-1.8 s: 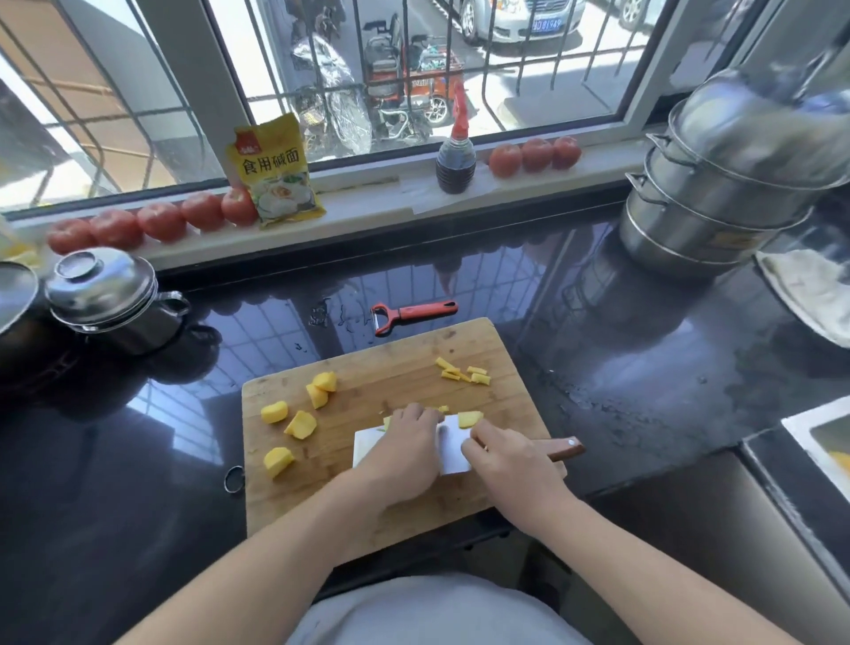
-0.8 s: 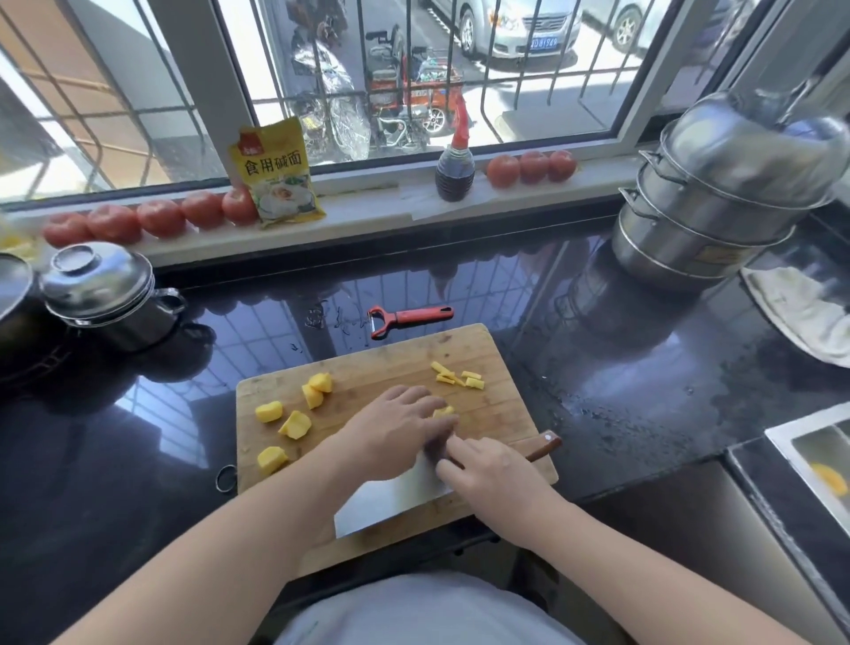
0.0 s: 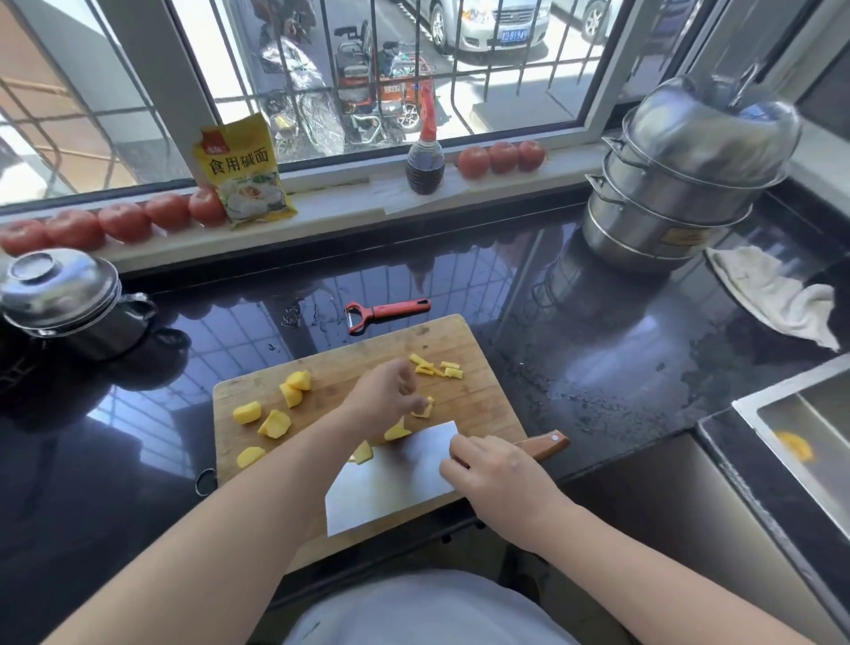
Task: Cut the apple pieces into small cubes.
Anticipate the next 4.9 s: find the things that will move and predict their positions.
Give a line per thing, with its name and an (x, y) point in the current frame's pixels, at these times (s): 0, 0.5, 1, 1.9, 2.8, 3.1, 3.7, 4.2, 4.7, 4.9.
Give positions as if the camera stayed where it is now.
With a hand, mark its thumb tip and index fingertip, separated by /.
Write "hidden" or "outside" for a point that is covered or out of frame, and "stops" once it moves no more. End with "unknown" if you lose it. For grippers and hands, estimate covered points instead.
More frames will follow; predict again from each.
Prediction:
steel cleaver with wooden handle: (409, 472) (413, 473) (441, 470) (417, 398) (437, 384) (421, 397) (414, 425) (381, 446) (376, 453) (375, 456)
peeled yellow apple chunk: (250, 457) (250, 457) (250, 457) (250, 457) (324, 475) (358, 467) (370, 474) (378, 467) stops
bunch of small apple slices: (405, 422) (398, 418) (398, 418) (425, 396) stops
left hand: (428, 400)/(414, 391) (365, 424)/(361, 395) (400, 420)/(388, 381) (250, 505)/(259, 486) (329, 472)/(322, 467) (357, 478)/(358, 456) (368, 474)/(350, 459) (374, 496)/(373, 478) (367, 498)/(384, 477) (365, 489)/(380, 483)
right hand: (489, 464)/(469, 478) (490, 487)/(472, 490) (524, 487)/(507, 494) (452, 415)/(456, 428) (478, 397)/(479, 408) (458, 425)/(454, 438) (451, 448)/(448, 463) (423, 476)/(426, 493) (438, 508)/(429, 510) (442, 495)/(428, 500)

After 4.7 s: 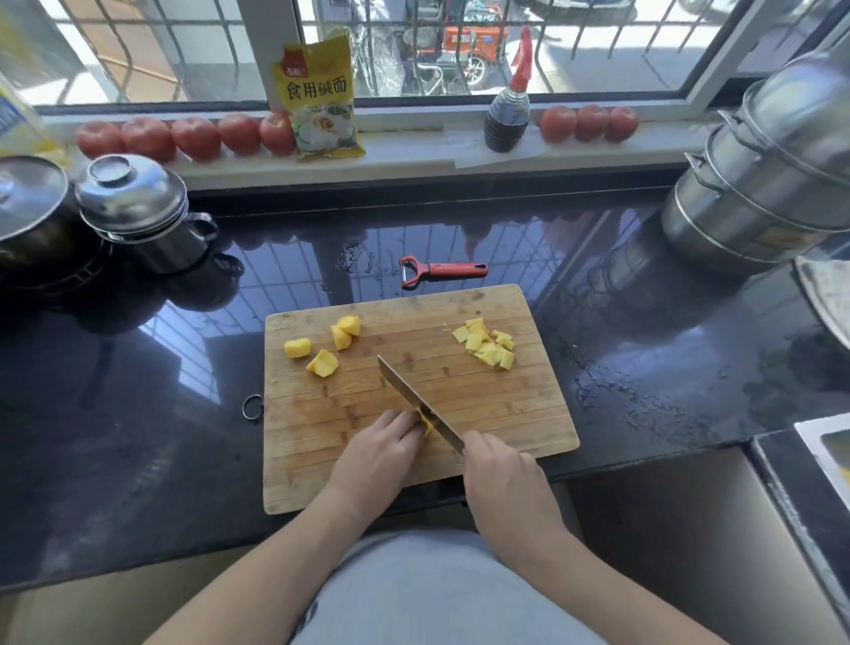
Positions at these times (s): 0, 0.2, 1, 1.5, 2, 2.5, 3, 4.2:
steel cleaver with wooden handle: (425, 408) (425, 411) (419, 410) (406, 391) (419, 411) (401, 391) (417, 412) (424, 409)
right hand: (478, 472)/(473, 473) (488, 461)/(474, 463) (480, 490)/(470, 481) (459, 426)/(450, 436) (480, 482)/(475, 481) (453, 428)/(442, 435) (476, 473)/(470, 480) (474, 440)/(475, 456)

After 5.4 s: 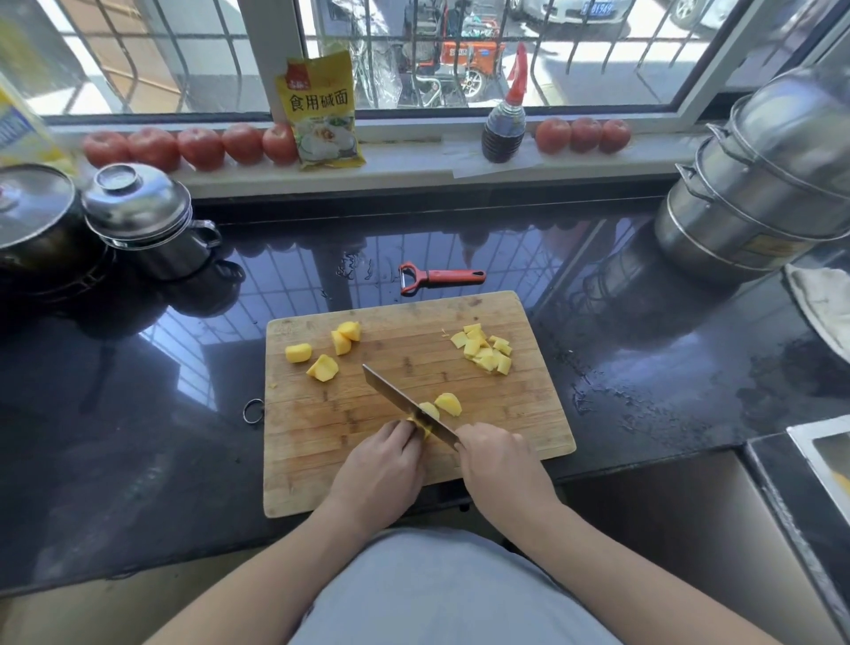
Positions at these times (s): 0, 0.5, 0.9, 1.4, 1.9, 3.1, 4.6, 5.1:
steel cleaver with wooden handle: (413, 408) (419, 414) (420, 417) (402, 402) (406, 400) (409, 410) (398, 398) (419, 420)
left hand: (417, 456)/(424, 438) (421, 453)/(423, 444) (414, 454)/(419, 447) (402, 450)/(405, 454) (264, 445)/(279, 433) (401, 472)/(416, 432) (396, 479)/(418, 434) (399, 474)/(411, 436)
right hand: (466, 438)/(463, 455) (472, 446)/(471, 462) (481, 457)/(479, 472) (454, 433)/(448, 447) (447, 427)/(449, 446) (461, 442)/(460, 462) (444, 430)/(441, 446) (471, 457)/(472, 477)

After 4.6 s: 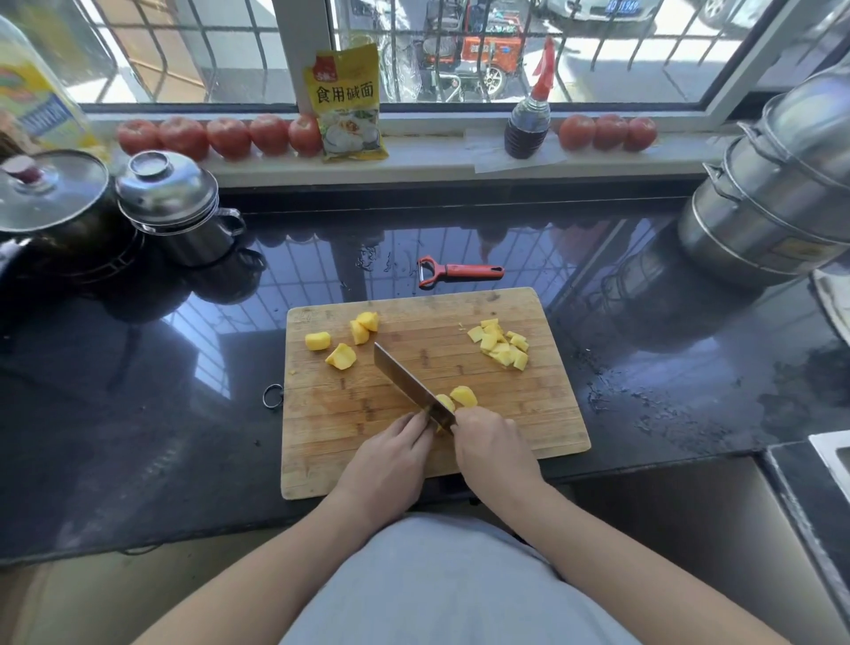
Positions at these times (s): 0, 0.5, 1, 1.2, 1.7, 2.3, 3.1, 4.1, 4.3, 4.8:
steel cleaver with wooden handle: (416, 388) (436, 411) (423, 403) (418, 388) (434, 412) (441, 422) (461, 369) (482, 408) (486, 414) (471, 419)
peeled yellow apple chunk: (437, 420) (433, 421) (436, 419) (434, 420) (432, 422) (435, 421) (448, 406) hidden hidden (467, 392)
left hand: (410, 468)/(433, 425) (414, 463)/(426, 427) (412, 466)/(432, 428) (409, 469)/(430, 428) (416, 462)/(427, 425) (413, 465)/(426, 424) (421, 435)/(434, 399) (461, 390)/(477, 373) (480, 399)/(497, 369) (355, 349)/(371, 360)
right hand: (460, 422)/(456, 437) (487, 449)/(487, 469) (470, 441)/(462, 448) (456, 419)/(456, 433) (479, 454)/(479, 471) (494, 462)/(491, 473) (499, 400)/(504, 418) (537, 445)/(522, 429) (525, 446)/(511, 436) (528, 451)/(517, 443)

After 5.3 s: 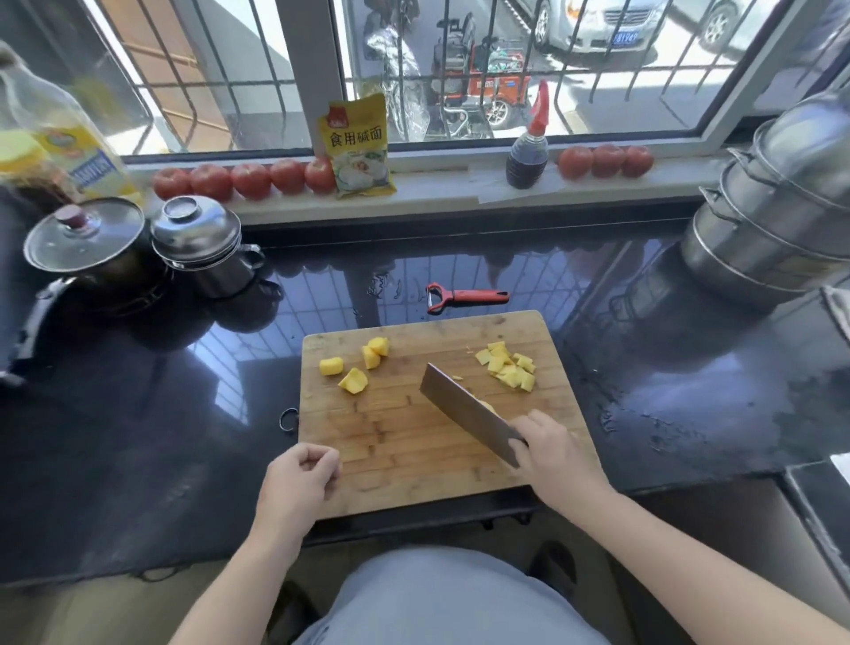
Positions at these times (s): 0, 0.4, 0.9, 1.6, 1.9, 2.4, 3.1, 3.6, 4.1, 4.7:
steel cleaver with wooden handle: (475, 418) (503, 376) (484, 391) (487, 399) (482, 406) (480, 414) (441, 418) (453, 417) (458, 420) (451, 438)
peeled yellow apple chunk: (353, 380) (353, 380) (357, 380) (402, 430) (381, 444) (410, 441) (406, 439) (415, 434) (434, 431) (435, 429)
left hand: (331, 457)/(339, 466) (327, 465)/(334, 460) (332, 405)/(354, 382) (400, 402)/(397, 416) (355, 428)/(383, 413) (420, 449)/(399, 450) (383, 479)/(399, 448) (415, 440)/(412, 416) (417, 458)/(438, 439) (416, 461)/(435, 444)
right hand: (511, 438)/(511, 443) (533, 402)/(535, 409) (514, 418)/(510, 420) (519, 432)/(515, 436) (513, 438)/(509, 445) (512, 445)/(509, 454) (476, 450)/(479, 468) (493, 448)/(495, 469) (489, 458)/(498, 478) (497, 494)/(494, 499)

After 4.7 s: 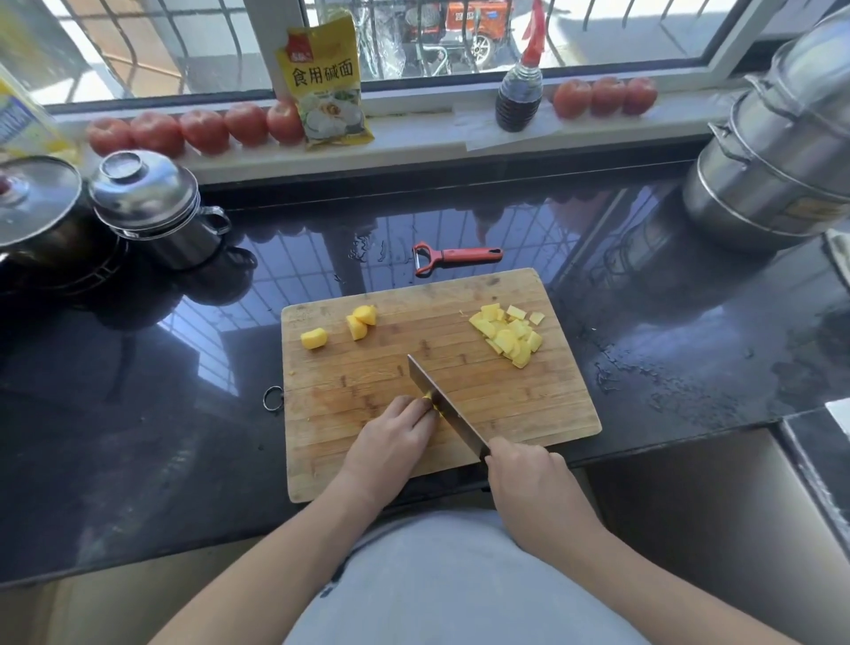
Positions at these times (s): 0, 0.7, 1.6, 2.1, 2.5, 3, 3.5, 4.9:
steel cleaver with wooden handle: (449, 410) (449, 392) (425, 384) (445, 407) (419, 386) (436, 403) (419, 391) (428, 403)
left hand: (412, 434)/(431, 415) (407, 436)/(427, 416) (411, 445)/(431, 412) (414, 442)/(431, 417) (411, 448)/(433, 413) (414, 445)/(429, 413) (412, 446)/(429, 415) (410, 467)/(424, 420)
right hand: (499, 465)/(497, 471) (493, 429)/(504, 447) (470, 415)/(475, 434) (502, 447)/(502, 459) (467, 411)/(466, 426) (488, 438)/(491, 456) (468, 420)/(467, 433) (479, 434)/(486, 455)

